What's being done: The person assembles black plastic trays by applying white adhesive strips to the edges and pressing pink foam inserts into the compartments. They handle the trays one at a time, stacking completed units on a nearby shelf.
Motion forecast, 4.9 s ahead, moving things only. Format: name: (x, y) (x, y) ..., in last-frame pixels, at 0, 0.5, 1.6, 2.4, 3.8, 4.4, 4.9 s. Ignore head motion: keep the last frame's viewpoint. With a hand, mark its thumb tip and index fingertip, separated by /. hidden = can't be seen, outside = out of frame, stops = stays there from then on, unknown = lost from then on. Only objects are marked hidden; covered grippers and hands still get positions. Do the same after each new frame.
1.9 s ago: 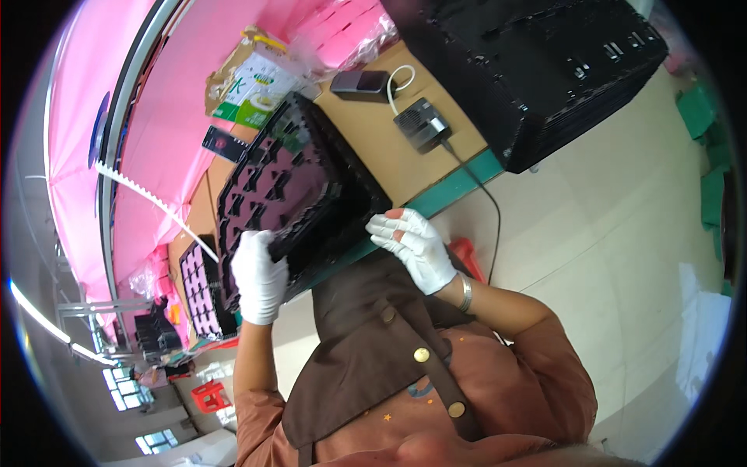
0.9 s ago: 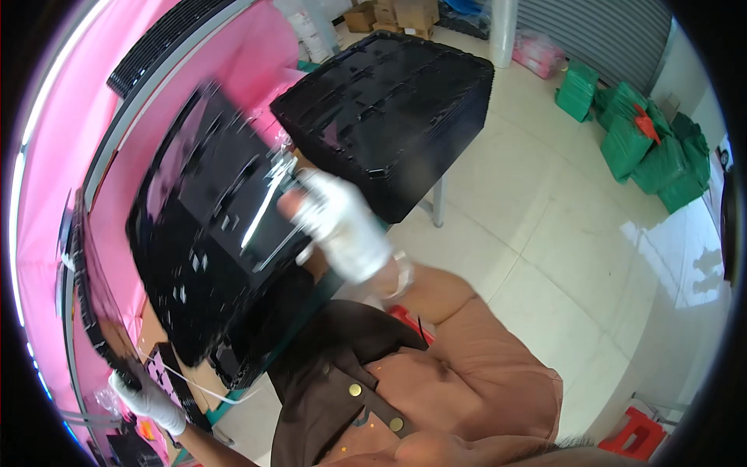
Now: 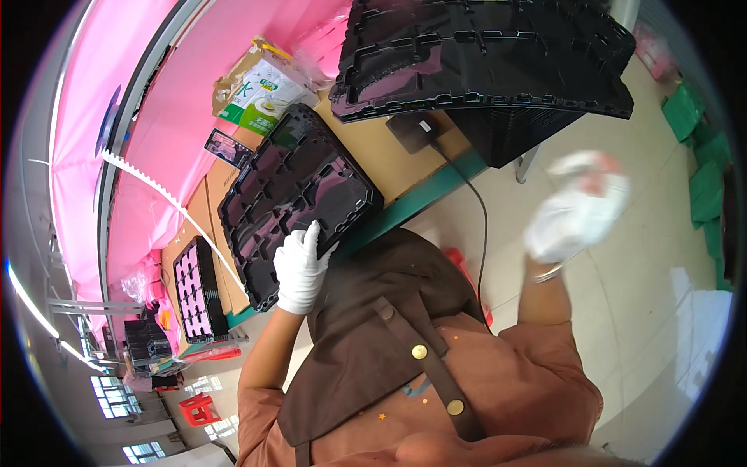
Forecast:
small stack of black plastic trays: (294, 201) (292, 200) (220, 216) (163, 153) outside outside outside
left hand: (332, 247)/(316, 224) (333, 247)/(309, 219) (189, 279)/(206, 269) (146, 244)/(145, 225) outside outside outside
right hand: (582, 175)/(588, 154) (394, 186)/(386, 178) (271, 106)/(262, 108) outside (389, 214)/(380, 208) (388, 210)/(380, 207) (390, 213)/(384, 213)

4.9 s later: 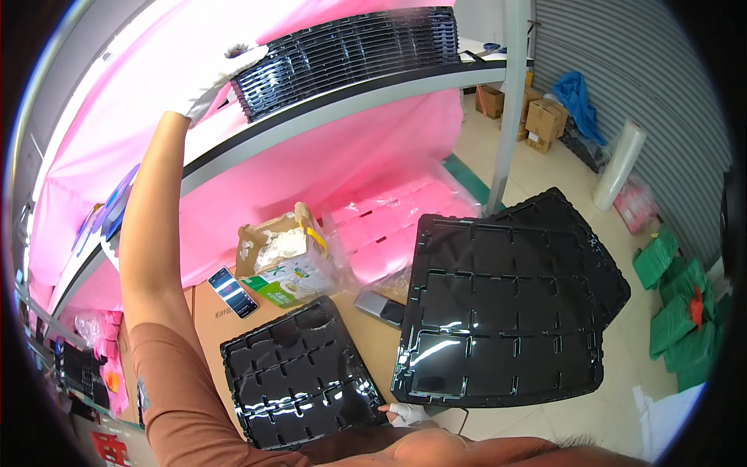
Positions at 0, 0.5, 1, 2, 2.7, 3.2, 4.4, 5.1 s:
small stack of black plastic trays: (348, 35) hidden hidden hidden (320, 38) stops
thick stack of black plastic trays: (301, 374) (301, 374) (306, 373) (337, 370) (315, 358) (348, 370) (267, 404) (261, 339)
left hand: (270, 50)/(264, 57) (287, 194)/(278, 158) (250, 405)/(246, 404) (285, 422)/(266, 412) (267, 443)/(225, 413) (290, 451)/(250, 428) (257, 456)/(230, 438) (174, 401)/(178, 378)
right hand: (387, 412)/(382, 410) (398, 408)/(392, 404) (378, 383)/(386, 361) (421, 340)/(420, 345) (415, 377)/(399, 336) (418, 391)/(403, 348) (334, 441)/(333, 368) (329, 300)/(324, 311)

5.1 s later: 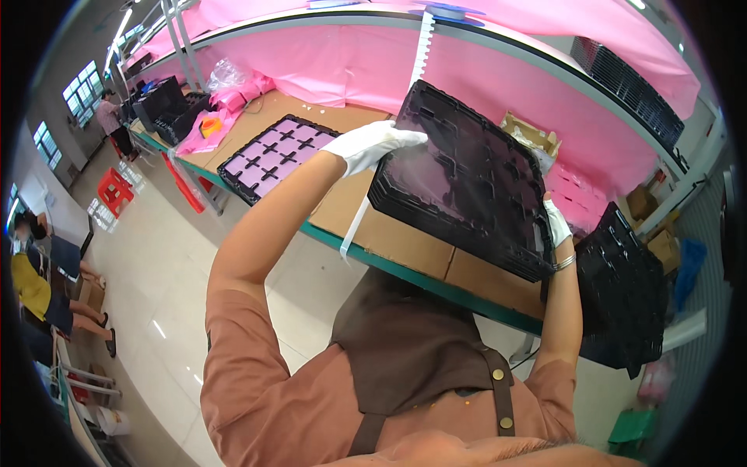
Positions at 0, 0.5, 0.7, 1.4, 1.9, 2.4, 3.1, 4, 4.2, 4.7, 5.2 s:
single black plastic tray: (624, 286) (624, 286) (624, 286) (624, 286) (624, 286) (623, 297) (624, 292) (615, 276) (615, 276) (617, 270) (614, 267)
thick stack of black plastic trays: (467, 181) (452, 201) (455, 210) (436, 240) (445, 236) (458, 232) stops
left hand: (425, 143)/(417, 138) (386, 164)/(392, 170) (385, 172)/(389, 177) (361, 221)/(360, 218) (388, 213)/(376, 198) (454, 303)/(468, 295) (443, 350)/(445, 350) (506, 318)/(516, 302) (591, 313)/(607, 300) (597, 305)/(601, 297) (589, 296)/(585, 280)
right hand: (549, 193)/(528, 200) (537, 205)/(521, 208) (534, 213)/(522, 217) (496, 236)/(489, 255) (518, 292)/(525, 286) (617, 334)/(619, 320) (622, 339)/(624, 326) (612, 368)/(605, 358) (603, 366)/(601, 353) (610, 374)/(607, 360) (607, 387)/(602, 367)

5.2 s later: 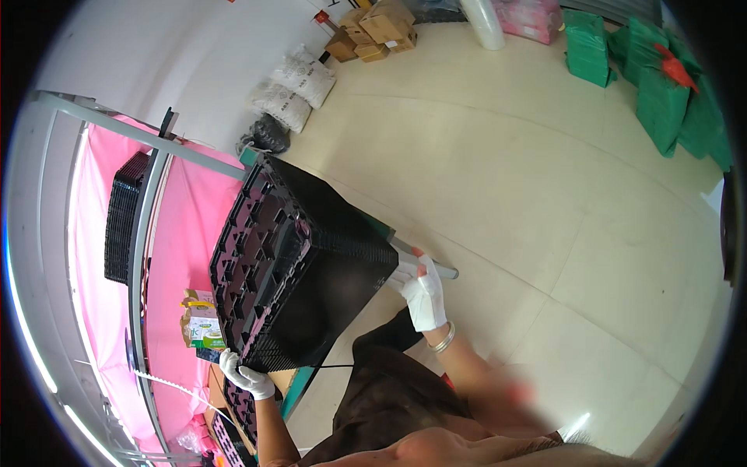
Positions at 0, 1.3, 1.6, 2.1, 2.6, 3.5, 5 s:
single black plastic tray: (259, 259) (273, 261) (256, 255) (218, 283) stops
left hand: (241, 367)/(236, 358) (247, 368)/(246, 362) (264, 351)/(255, 350) (362, 400)/(367, 395) (349, 409)/(353, 405) (355, 399)/(359, 393) (360, 394)/(363, 389)
right hand: (427, 266)/(411, 248) (394, 269)/(421, 241) (413, 195)/(423, 190) (230, 245)/(224, 240) (153, 288)/(140, 287) (141, 272)/(129, 270) (130, 272)/(119, 267)

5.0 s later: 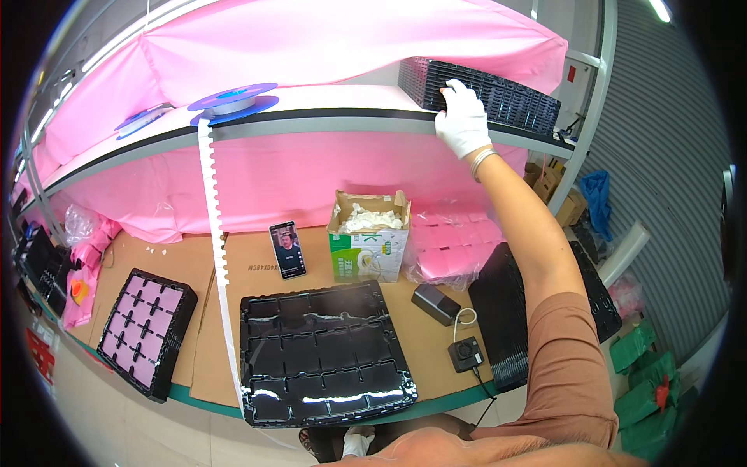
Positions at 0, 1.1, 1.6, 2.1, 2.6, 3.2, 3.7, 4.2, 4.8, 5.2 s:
white adhesive backing strip: (229, 344) (229, 344) (229, 344) (229, 344) (245, 405) (230, 385) (227, 392) (240, 354) (253, 281) (190, 433)
left hand: (362, 423)/(366, 420) (364, 420)/(370, 414) (336, 439)/(342, 433) outside/(317, 463) (273, 465)/(268, 461) (246, 440)/(254, 441) (263, 464)/(266, 464) (266, 420)/(228, 396) (248, 316)/(248, 310) (163, 449)/(179, 434)
right hand: (445, 112)/(444, 89) (443, 99)/(446, 70) (337, 450)/(330, 443) outside outside (363, 465)/(358, 463) (207, 306)/(188, 311) (240, 307)/(237, 313) (246, 253)/(247, 254) (253, 438)/(208, 382)

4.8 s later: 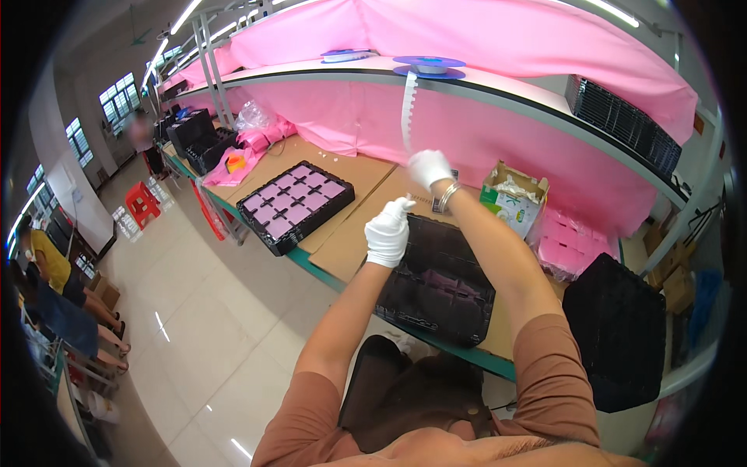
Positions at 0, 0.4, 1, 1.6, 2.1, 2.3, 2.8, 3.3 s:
white adhesive backing strip: (409, 198) (303, 257) (274, 378) (235, 408) (347, 347) (291, 347) (341, 360) (258, 390)
left hand: (403, 205)/(405, 202) (283, 248)/(306, 247) (306, 399)/(272, 370) (155, 408)/(157, 400) (352, 399)/(341, 378) (250, 382)/(259, 366) (358, 413)/(357, 409) (205, 411)/(214, 394)
right hand: (416, 171)/(416, 173) (353, 285)/(349, 231) (326, 377)/(322, 373) (334, 429)/(330, 424) (325, 371)/(318, 362) (321, 421)/(309, 414) (320, 385)/(313, 375) (324, 417)/(326, 418)

